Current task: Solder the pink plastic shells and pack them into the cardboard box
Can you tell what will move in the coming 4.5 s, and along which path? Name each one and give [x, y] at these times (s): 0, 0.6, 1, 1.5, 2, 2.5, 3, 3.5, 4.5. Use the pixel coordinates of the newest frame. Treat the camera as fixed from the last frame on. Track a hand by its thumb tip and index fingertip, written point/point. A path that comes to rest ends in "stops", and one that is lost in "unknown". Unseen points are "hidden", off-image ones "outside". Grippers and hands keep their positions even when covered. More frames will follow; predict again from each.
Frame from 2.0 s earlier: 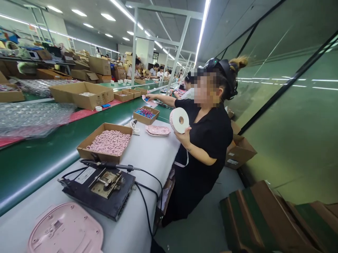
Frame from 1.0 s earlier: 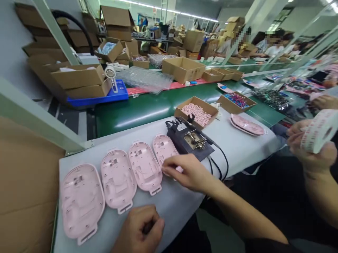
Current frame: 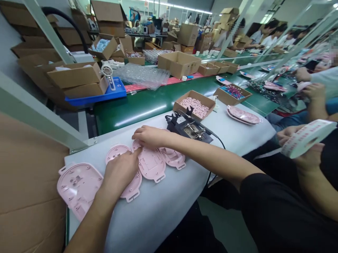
pink plastic shell: [80, 188] [83, 210] stops
left hand: [135, 156]/[141, 151] [135, 149]/[137, 142] [100, 141]/[119, 138] [85, 147]/[103, 137] [95, 162]/[103, 166] [104, 164]/[109, 165] [113, 167]/[118, 174] [112, 168]/[121, 167] outside/[43, 151]
right hand: [141, 142]/[134, 141] [138, 137]/[129, 136] [111, 168]/[108, 165] [97, 171]/[96, 167] [113, 157]/[112, 162] [113, 155]/[113, 158] [117, 155]/[109, 154] [118, 158]/[108, 155] [57, 173]/[62, 171]

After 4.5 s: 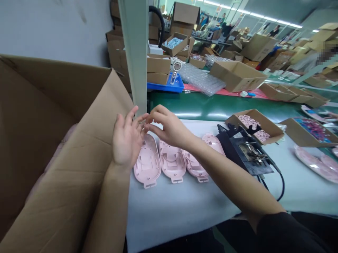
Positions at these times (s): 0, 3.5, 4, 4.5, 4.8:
black soldering iron: [255, 143] [296, 153] [293, 151] [307, 167] [255, 166]
left hand: [118, 112]/[138, 107] [271, 124]/[263, 122] unknown
right hand: [146, 126]/[146, 127] [307, 146]/[307, 144] [311, 149]/[308, 145] outside/[319, 145] [253, 152]/[262, 148]

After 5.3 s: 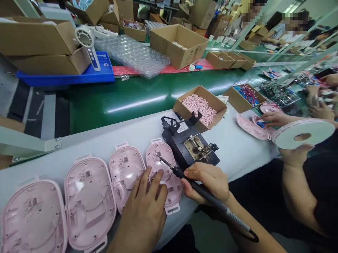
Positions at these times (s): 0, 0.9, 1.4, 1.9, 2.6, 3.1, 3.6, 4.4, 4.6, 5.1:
black soldering iron: [203, 191] [193, 188] [188, 192] [182, 198] [167, 171] [167, 178] [167, 187] [160, 195] [158, 197] [156, 200]
right hand: [183, 179]/[183, 177] [178, 179]/[175, 175] [185, 170]/[173, 165] [161, 184]/[157, 174] [145, 173]/[145, 156] unknown

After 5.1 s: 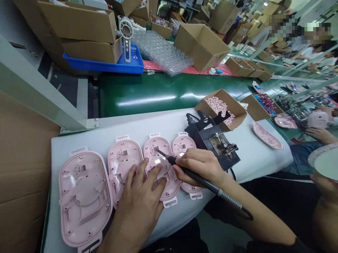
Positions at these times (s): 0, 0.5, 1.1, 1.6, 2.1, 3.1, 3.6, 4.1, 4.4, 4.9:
black soldering iron: [196, 177] [196, 179] [194, 180] [161, 189] [157, 188] [154, 190] [138, 202] [112, 201] [111, 200] [109, 203]
left hand: [156, 193]/[166, 178] [155, 193]/[166, 179] [162, 197]/[167, 180] [160, 215]/[152, 178] [136, 218]/[135, 192] [136, 218]/[136, 191] [137, 220]/[136, 193] [137, 223]/[136, 192] [136, 224]/[137, 193] [136, 224]/[136, 196]
right hand: [176, 166]/[178, 168] [176, 169]/[177, 168] [174, 170]/[173, 169] [143, 179]/[144, 177] [139, 177]/[140, 176] [136, 179]/[138, 178] [120, 186]/[123, 184] [87, 202]/[98, 191] [86, 201]/[98, 190] [86, 199]/[97, 194]

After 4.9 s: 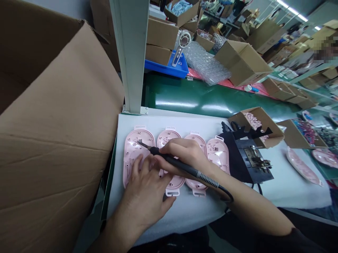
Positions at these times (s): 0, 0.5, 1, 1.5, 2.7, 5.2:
pink plastic shell: [171, 157] [171, 157] [171, 157] [171, 157] [146, 169] hidden
pink plastic shell: [218, 160] [218, 160] [218, 160] [218, 160] [227, 152] hidden
black soldering iron: [178, 163] [178, 163] [178, 164] [178, 172] [280, 147] hidden
left hand: [175, 195]/[173, 175] [175, 195]/[172, 175] [177, 196]/[174, 176] [171, 194]/[168, 185] [146, 196]/[149, 181] unknown
right hand: [159, 156]/[162, 156] [158, 159]/[163, 157] [157, 159]/[161, 157] [154, 162]/[155, 159] [217, 180]/[214, 168] [138, 245]/[101, 216]

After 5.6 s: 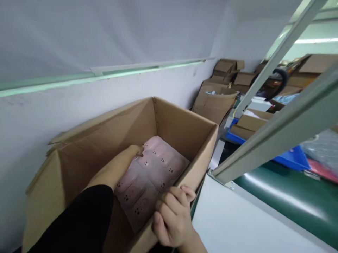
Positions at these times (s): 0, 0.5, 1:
left hand: [146, 156]/[145, 151] [144, 171]/[149, 162] unknown
right hand: [156, 207]/[154, 206] [159, 203]/[152, 201] [156, 194]/[155, 188]

